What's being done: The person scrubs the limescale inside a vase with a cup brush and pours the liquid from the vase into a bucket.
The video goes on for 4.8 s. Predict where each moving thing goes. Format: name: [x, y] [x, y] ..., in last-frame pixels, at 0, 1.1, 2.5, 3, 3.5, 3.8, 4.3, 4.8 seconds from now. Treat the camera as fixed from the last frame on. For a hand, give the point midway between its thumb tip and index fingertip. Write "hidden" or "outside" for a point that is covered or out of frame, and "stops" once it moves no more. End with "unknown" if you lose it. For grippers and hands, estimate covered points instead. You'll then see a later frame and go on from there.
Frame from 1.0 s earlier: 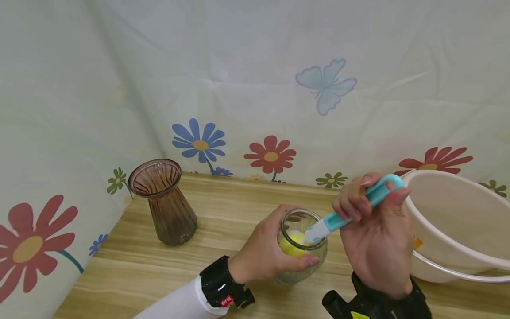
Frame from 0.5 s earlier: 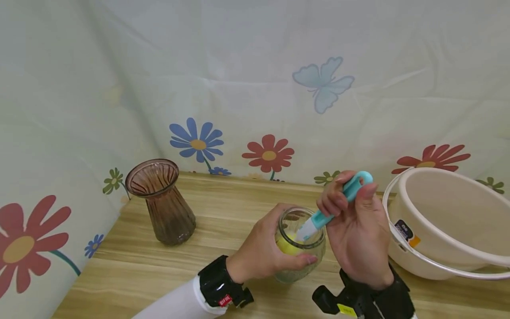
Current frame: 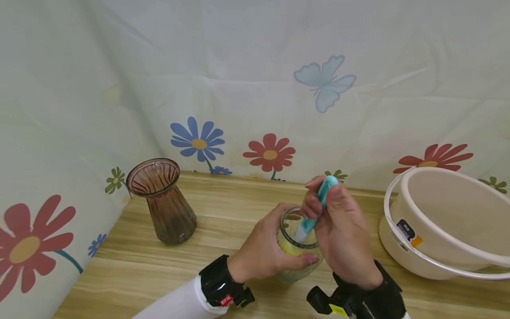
turquoise cup brush with yellow sponge head: [309, 222] [322, 215] [321, 219] [312, 221] [305, 224] [309, 221] [329, 214] [346, 215]
right hand: [320, 188] [351, 178] [336, 172] [316, 180] [302, 188] [305, 187] [346, 179] [377, 187]

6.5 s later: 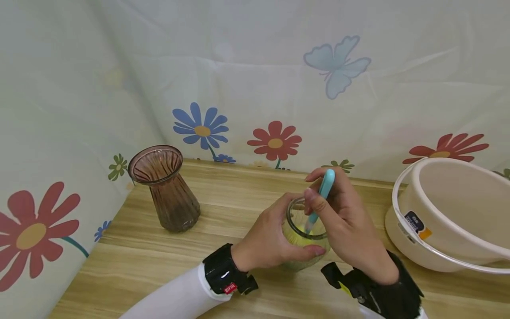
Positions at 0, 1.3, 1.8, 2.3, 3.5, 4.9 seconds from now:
turquoise cup brush with yellow sponge head: [315, 214] [338, 219] [318, 221] [312, 221] [350, 220] [328, 219]
right hand: [309, 185] [373, 209] [330, 199] [316, 200] [396, 221] [360, 202]

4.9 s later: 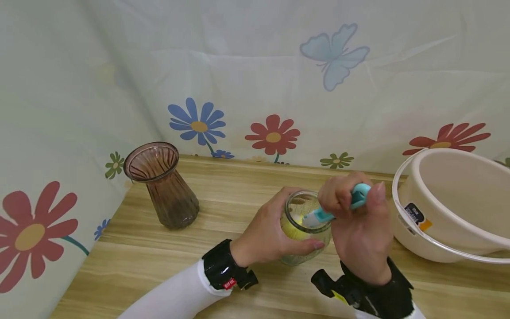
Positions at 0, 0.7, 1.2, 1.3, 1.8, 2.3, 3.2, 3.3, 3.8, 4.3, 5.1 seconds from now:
turquoise cup brush with yellow sponge head: [325, 214] [313, 213] [317, 213] [321, 211] [346, 207] [364, 209] [323, 208] [322, 208] [311, 211] [317, 207] [356, 201]
right hand: [358, 196] [322, 190] [340, 182] [350, 182] [411, 187] [455, 200] [358, 182] [353, 182] [326, 181] [341, 175] [416, 178]

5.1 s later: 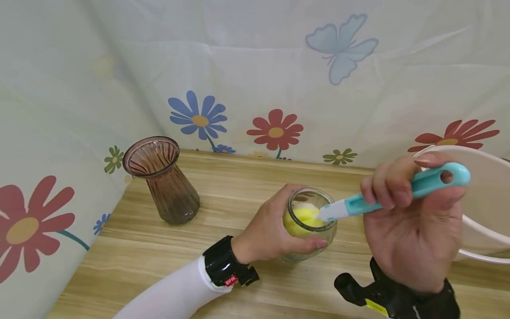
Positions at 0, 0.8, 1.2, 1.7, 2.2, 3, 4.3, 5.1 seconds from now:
turquoise cup brush with yellow sponge head: [365, 202] [333, 207] [323, 208] [314, 211] [315, 206] [362, 201] [326, 203] [321, 206]
right hand: [430, 179] [365, 169] [341, 167] [310, 178] [324, 166] [422, 161] [339, 161] [325, 168]

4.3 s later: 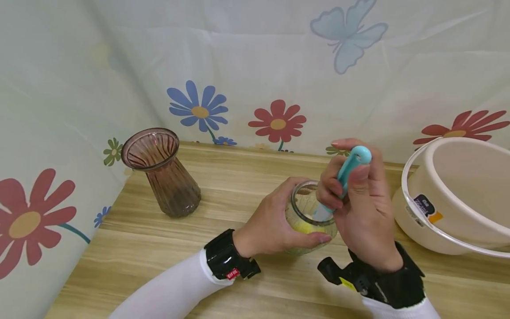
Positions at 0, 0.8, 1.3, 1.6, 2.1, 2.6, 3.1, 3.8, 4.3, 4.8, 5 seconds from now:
turquoise cup brush with yellow sponge head: [331, 198] [326, 201] [350, 193] [367, 194] [349, 193] [328, 196] [320, 197] [360, 193] [357, 198] [340, 199] [336, 203]
right hand: [345, 155] [330, 162] [389, 157] [422, 168] [382, 156] [333, 152] [320, 157] [414, 159] [411, 159] [368, 153] [355, 162]

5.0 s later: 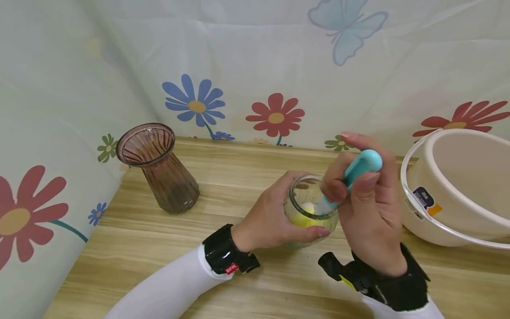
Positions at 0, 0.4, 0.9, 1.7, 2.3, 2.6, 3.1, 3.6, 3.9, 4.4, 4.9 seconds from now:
turquoise cup brush with yellow sponge head: [333, 198] [318, 200] [317, 203] [354, 197] [344, 200] [341, 201] [322, 204] [317, 202] [321, 201] [343, 194] [350, 199]
right hand: [352, 156] [312, 165] [316, 192] [395, 190] [395, 199] [388, 197] [348, 189] [326, 176] [325, 167] [390, 173] [422, 185]

